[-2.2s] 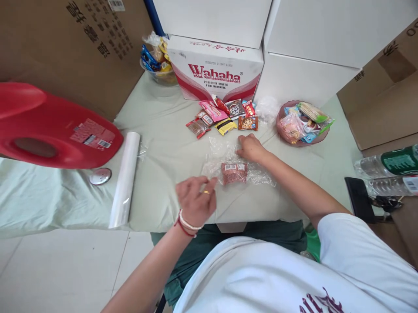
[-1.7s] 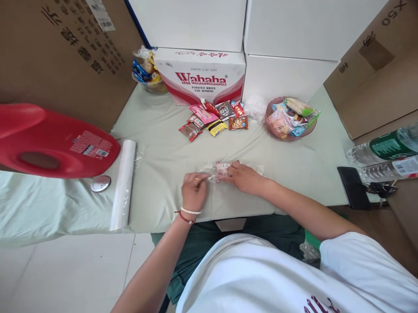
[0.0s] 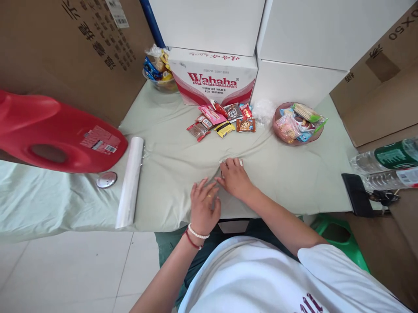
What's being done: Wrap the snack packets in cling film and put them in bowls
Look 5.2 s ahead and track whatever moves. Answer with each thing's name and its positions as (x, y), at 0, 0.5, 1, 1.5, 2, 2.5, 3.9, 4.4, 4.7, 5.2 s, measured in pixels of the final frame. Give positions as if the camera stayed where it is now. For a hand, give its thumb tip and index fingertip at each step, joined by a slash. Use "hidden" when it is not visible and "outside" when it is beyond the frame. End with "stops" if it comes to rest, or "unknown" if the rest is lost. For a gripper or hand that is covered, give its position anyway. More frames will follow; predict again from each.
brown snack packet: (231, 165) (250, 159) (290, 107) stops
piece of cling film: (231, 165) (250, 159) (289, 107) stops
clear bowl of blue and yellow snacks: (160, 73) (160, 73) (160, 73) (160, 73) (159, 70) (159, 87) (161, 126) stops
piece of cling film: hidden hidden hidden hidden hidden hidden (255, 163) (235, 188) (233, 185) (240, 187)
left hand: (216, 197)/(222, 189) (208, 193)/(210, 188) (207, 192)/(210, 188) (198, 191)/(203, 188) (163, 96)/(164, 85) (166, 109)/(165, 99) (215, 188)/(215, 182) (231, 188)/(230, 191) (224, 185)/(219, 190) (211, 179)/(211, 186)
right hand: (217, 177)/(221, 169) (259, 160)/(250, 152) (301, 92)/(298, 100) (289, 113)/(285, 110) unknown

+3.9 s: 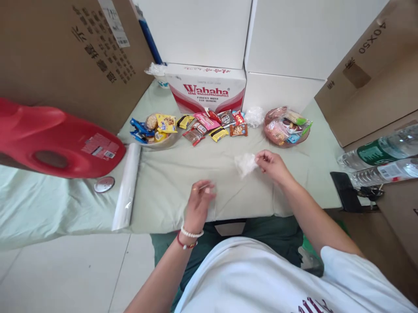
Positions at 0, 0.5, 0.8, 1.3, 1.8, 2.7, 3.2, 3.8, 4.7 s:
piece of cling film: (246, 163) (227, 187) (226, 184) (232, 186) (235, 188) (220, 180) (229, 180) stops
left hand: (208, 187)/(209, 182) (224, 188)/(223, 191) (217, 185)/(212, 190) (205, 180)/(205, 187) (210, 181)/(212, 190) (178, 165)/(175, 170) (204, 162)/(197, 167) (189, 180)/(175, 170) (211, 184)/(204, 169)
right hand: (253, 159)/(256, 159) (233, 187)/(236, 184) (240, 181)/(243, 181) (256, 182)/(256, 182) (271, 175)/(274, 167) (250, 167)/(251, 170) (258, 168)/(256, 174) (257, 170)/(257, 178) (250, 145)/(248, 147)

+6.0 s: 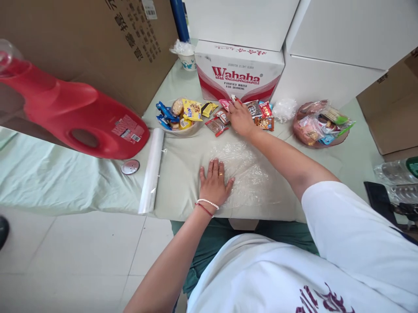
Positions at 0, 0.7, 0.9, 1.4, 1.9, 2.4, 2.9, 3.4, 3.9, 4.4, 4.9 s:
piece of cling film: (242, 174) (242, 174) (242, 174) (242, 174) (242, 174) (242, 174) (243, 182) (246, 167) (247, 167) (245, 166) (238, 166)
brown snack packet: (222, 118) (222, 118) (229, 120) (249, 167) (260, 165) (243, 168) (248, 169) stops
left hand: (232, 178)/(222, 162) (231, 178)/(223, 162) (231, 178)/(223, 162) (231, 178)/(223, 162) (231, 177)/(221, 162) (228, 176)/(220, 159) (209, 200)/(220, 180) (222, 174)/(218, 180) (218, 171)/(219, 173) (232, 181)/(240, 172) (240, 176)/(243, 167)
right hand: (223, 115)/(224, 114) (228, 121)/(224, 120) (237, 118)/(235, 119) (264, 175)/(257, 179) (267, 168)/(256, 157) (251, 176)/(240, 163) (277, 201)/(268, 200) (274, 168)/(270, 169) (236, 150)/(234, 152) (237, 143)/(240, 149) (240, 158)/(238, 163)

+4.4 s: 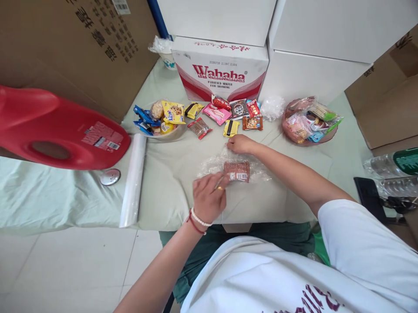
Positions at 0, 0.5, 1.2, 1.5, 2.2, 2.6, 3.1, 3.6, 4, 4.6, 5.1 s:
piece of cling film: (235, 168) (229, 169) (238, 173) (237, 174) (237, 173) (249, 173) (242, 173) (215, 179) (224, 174) (305, 138) (315, 131)
brown snack packet: (237, 171) (237, 173) (233, 172) (233, 174) (236, 172) (242, 172) (237, 172) (215, 179) (223, 174) (305, 138) (315, 131)
left hand: (220, 186)/(228, 176) (229, 180)/(233, 170) (220, 170)/(220, 154) (223, 166)/(223, 168) (210, 160)/(203, 161) (244, 175)/(245, 175) (240, 187)/(246, 177) (226, 203)/(233, 190) (197, 207)/(204, 204) (203, 192)/(205, 188) (202, 192)/(206, 188)
right hand: (226, 145)/(229, 151) (228, 161)/(226, 166) (238, 179)/(223, 168) (237, 177)/(226, 164) (237, 182)/(224, 177) (239, 195)/(230, 189) (257, 172)/(255, 173) (216, 179)/(213, 176) (199, 193)/(205, 178) (318, 138)/(318, 134) (328, 124)/(323, 128)

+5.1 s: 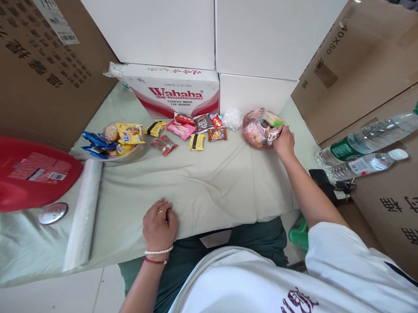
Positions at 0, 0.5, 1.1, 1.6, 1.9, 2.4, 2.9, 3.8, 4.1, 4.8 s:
piece of cling film: hidden hidden hidden hidden (210, 176) (194, 199) (190, 196) (199, 202) (202, 206) (205, 206)
crumpled wad of cling film: hidden hidden hidden hidden (224, 167) (232, 163) (210, 122) stops
left hand: (169, 210)/(173, 205) (169, 210)/(173, 205) (169, 210)/(173, 207) (166, 211)/(169, 208) (183, 194)/(193, 190) (194, 198)/(188, 199) (193, 199)/(196, 196) (195, 205)/(189, 201) (196, 200)/(191, 200) (182, 202)/(183, 199)
right hand: (279, 128)/(277, 132) (285, 142)/(284, 137) (232, 114)/(231, 107) unknown

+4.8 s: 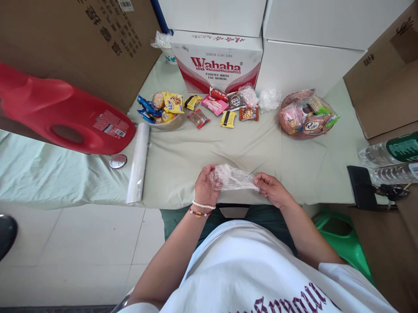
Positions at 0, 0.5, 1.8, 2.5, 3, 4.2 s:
piece of cling film: (233, 178) (226, 179) (239, 176) (239, 167) (241, 171) (240, 166)
left hand: (213, 170)/(213, 168) (207, 163)/(210, 172) (206, 164)/(202, 170) (231, 184)/(227, 190) (214, 181)/(220, 169) (228, 179)/(217, 159)
right hand: (252, 180)/(256, 183) (252, 183)/(256, 188) (267, 165)/(270, 166) (263, 165)/(266, 168) (268, 164)/(265, 165) (273, 161)/(276, 163)

